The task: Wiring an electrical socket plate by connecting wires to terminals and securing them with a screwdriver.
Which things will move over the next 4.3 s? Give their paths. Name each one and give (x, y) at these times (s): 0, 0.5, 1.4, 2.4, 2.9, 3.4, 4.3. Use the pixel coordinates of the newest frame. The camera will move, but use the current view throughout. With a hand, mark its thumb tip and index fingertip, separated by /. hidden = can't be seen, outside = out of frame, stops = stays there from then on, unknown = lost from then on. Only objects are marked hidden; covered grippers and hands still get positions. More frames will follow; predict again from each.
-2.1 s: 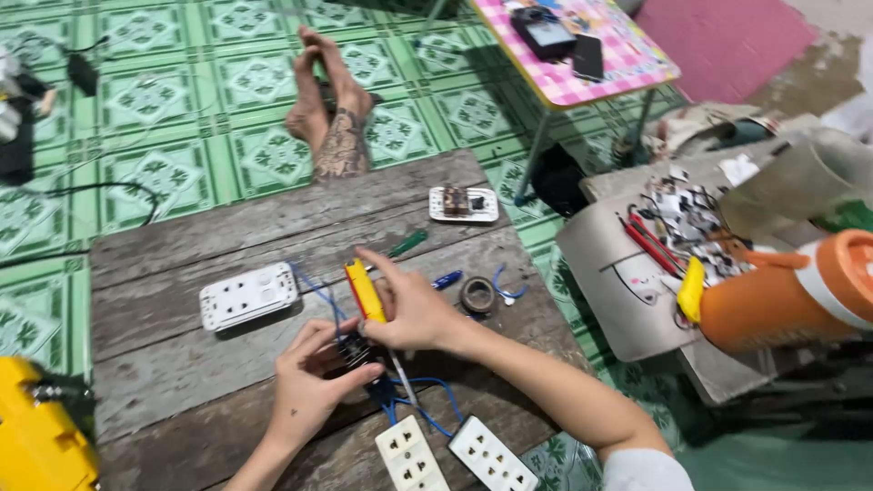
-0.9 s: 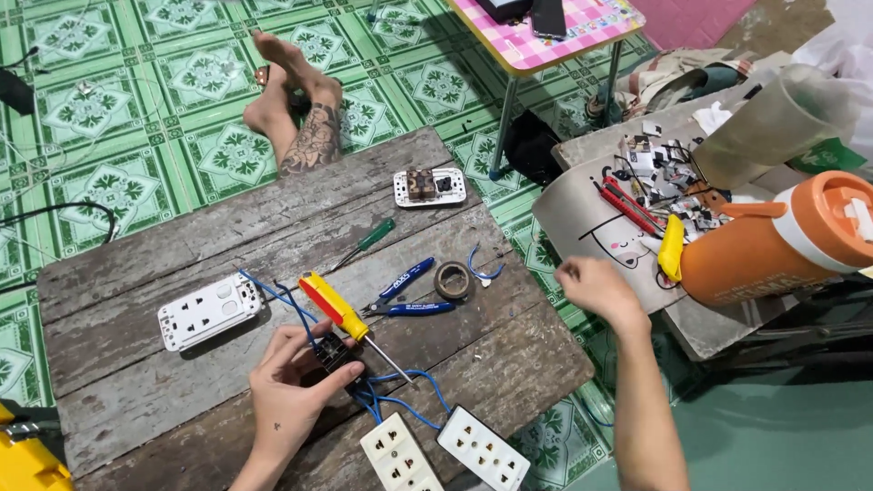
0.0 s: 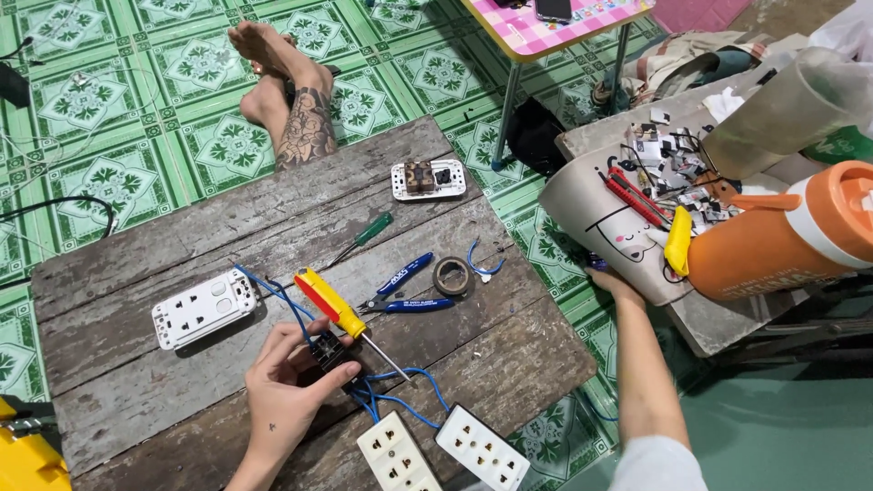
smartphone with lit screen: (597, 262) (555, 275) (552, 243) (532, 242) (525, 245) hidden hidden
right hand: (588, 267)/(614, 254) (557, 287)/(577, 269) (532, 260)/(583, 228) (515, 270)/(551, 238) (532, 279)/(551, 251) (634, 260)/(610, 242) (554, 228)/(551, 241)

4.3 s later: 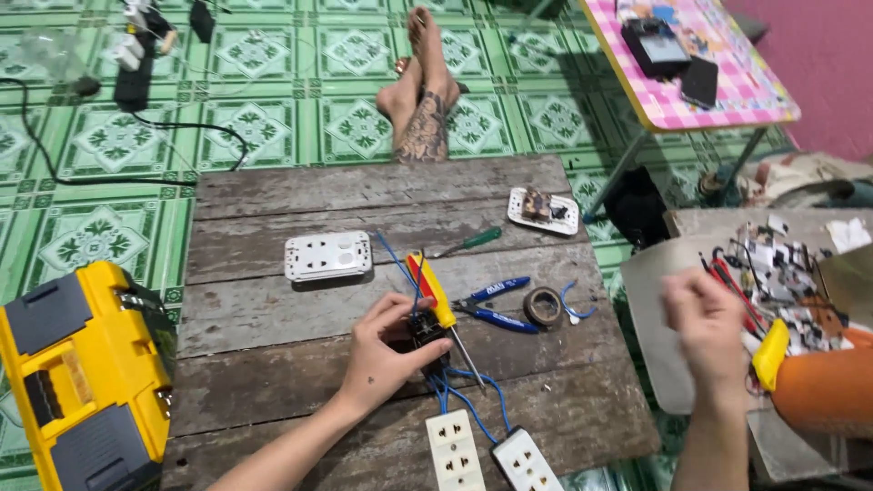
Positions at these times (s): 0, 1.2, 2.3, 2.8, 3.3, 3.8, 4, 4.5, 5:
yellow and red screwdriver: (441, 308) (520, 333) (478, 335) (486, 290) (480, 301) (482, 321) (473, 311) (499, 306) (483, 309)
right hand: (665, 287)/(658, 298) (520, 352)/(582, 337) (456, 355)/(501, 294) (446, 319)/(442, 300) (439, 328)/(437, 320) (441, 338)/(444, 326) (452, 330)/(444, 319) (454, 328)/(457, 323) (441, 332)/(448, 319)

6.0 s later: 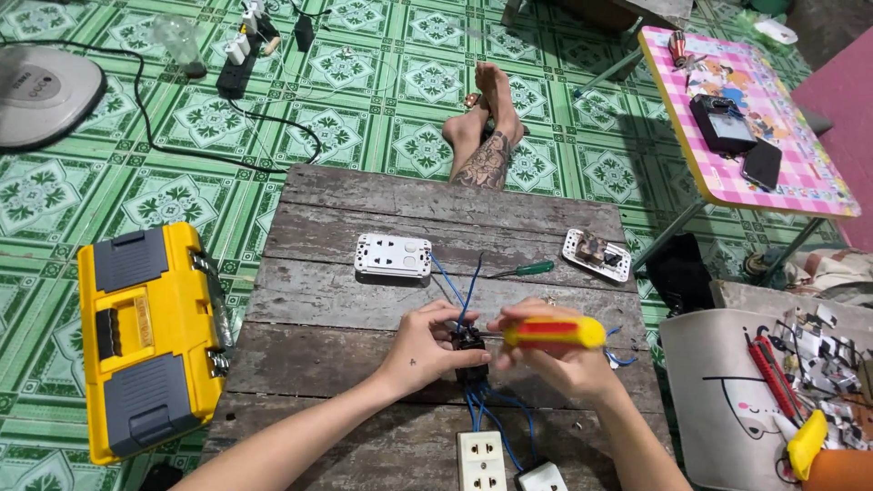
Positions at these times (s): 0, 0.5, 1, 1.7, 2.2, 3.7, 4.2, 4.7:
yellow and red screwdriver: (540, 333) (532, 336) (538, 333) (528, 340) (531, 347) (527, 294) (537, 294) (537, 294)
left hand: (486, 358)/(479, 318) (486, 359)/(481, 318) (486, 358)/(479, 320) (487, 359)/(482, 321) (487, 357)/(481, 323) (452, 304)/(466, 300) (462, 316)/(478, 303) (428, 295)/(444, 282)
right hand: (515, 356)/(505, 314) (499, 358)/(500, 311) (504, 358)/(515, 322) (498, 358)/(505, 326) (500, 365)/(497, 317) (535, 308)/(527, 287) (480, 325)/(476, 296) (460, 331)/(460, 308)

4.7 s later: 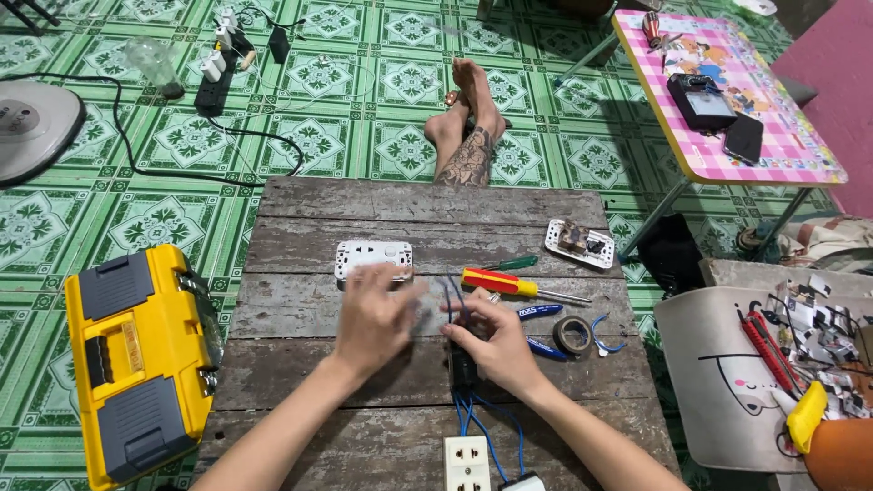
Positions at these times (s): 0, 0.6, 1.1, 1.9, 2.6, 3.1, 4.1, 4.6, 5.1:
black breaker with blue wires: (461, 361) (433, 327) (410, 299) (423, 311) stops
white socket plate with switches: (374, 259) (352, 231) (321, 209) (347, 202) (363, 200) (344, 213) (356, 200) (360, 200) (363, 207)
cream three-outlet socket block: (467, 465) (450, 445) (421, 413) (425, 430) stops
white three-outlet socket block: (524, 484) (502, 470) (476, 449) (483, 460) stops
left hand: (410, 297)/(424, 282) (342, 211)/(332, 210) (346, 211)/(293, 184) (331, 196)/(363, 198) (354, 210)/(338, 185) (336, 196)/(364, 190) (360, 217)/(358, 202) (373, 219)/(368, 203) (382, 224)/(376, 203)
right hand: (443, 331)/(441, 308) (418, 283)/(418, 269) (399, 251)/(394, 242) (410, 252)/(407, 249) (409, 253)/(416, 252) (405, 251)/(409, 247) (409, 253)/(417, 251) stops

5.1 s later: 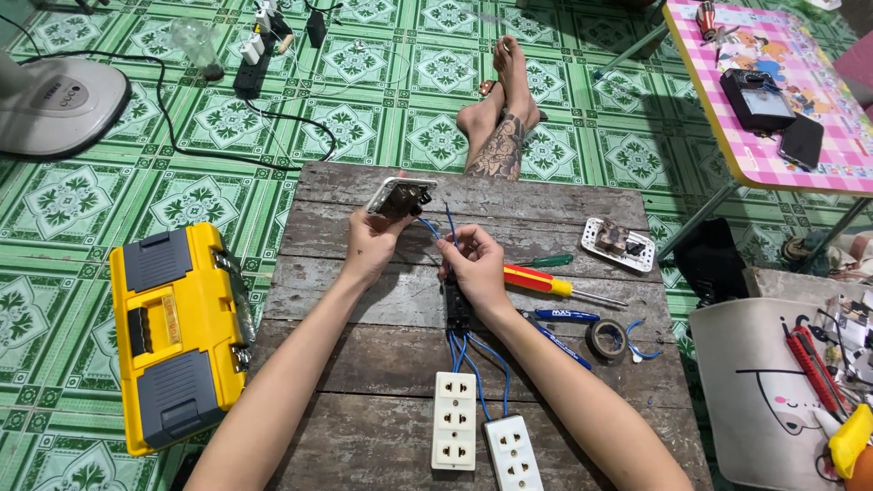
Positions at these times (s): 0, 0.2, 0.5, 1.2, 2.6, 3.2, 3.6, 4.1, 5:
white socket plate with switches: (401, 196) (401, 195) (403, 191) (410, 196) (421, 200) (418, 193) (413, 186) (423, 190) (431, 186)
left hand: (417, 215)/(413, 193) (409, 217)/(408, 199) (406, 216)/(407, 201) (411, 214)/(410, 188) (423, 217)/(426, 215) (439, 229)/(429, 192) (419, 218)/(431, 184) (419, 217)/(448, 199) (424, 221)/(453, 205)
right hand: (441, 242)/(449, 241) (438, 243)/(446, 239) (437, 241)/(440, 230) (439, 238)/(438, 226) (447, 234)/(441, 232) (451, 232)/(444, 232) (447, 235)/(446, 234) (449, 237)/(449, 235) (452, 233)/(452, 230)

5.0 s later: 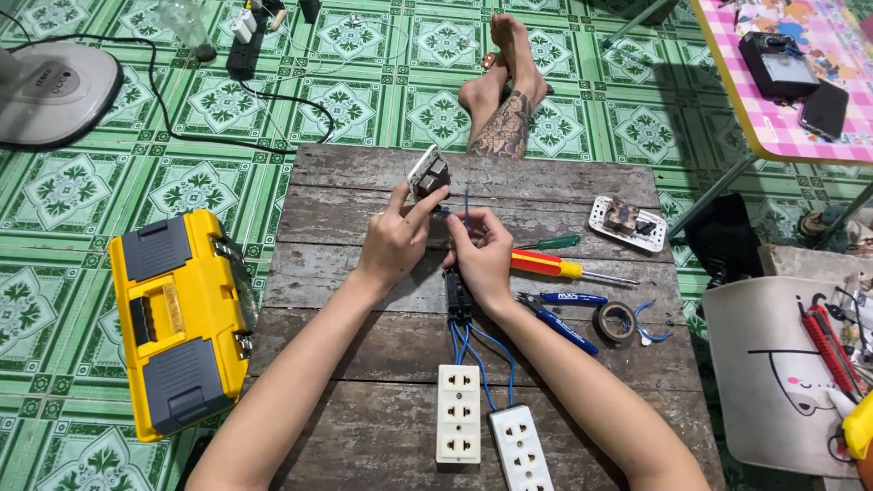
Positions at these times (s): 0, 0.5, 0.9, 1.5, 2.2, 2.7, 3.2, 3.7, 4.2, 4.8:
white socket plate with switches: (428, 172) (436, 181) (428, 190) (408, 178) (372, 218) (387, 231) (421, 244) (424, 247) (424, 245) (418, 254)
small green screwdriver: (551, 243) (551, 243) (551, 243) (551, 243) (551, 243) (549, 240) (485, 291) (481, 297) (479, 303) (475, 305)
left hand: (422, 208)/(451, 191) (431, 220)/(452, 196) (425, 218)/(424, 162) (386, 185)/(389, 152) (373, 223)/(354, 201) (392, 254)/(380, 218) (435, 277)/(426, 238) (439, 279)/(425, 234) (437, 282)/(423, 240) (437, 290)/(385, 242)
right hand: (450, 220)/(451, 217) (446, 221)/(447, 213) (462, 220)/(461, 203) (458, 228)/(458, 206) (577, 270)/(569, 268) (563, 239)/(553, 227) (492, 301)/(479, 278) (488, 309)/(475, 290) (481, 314)/(471, 292) (486, 313)/(468, 298)

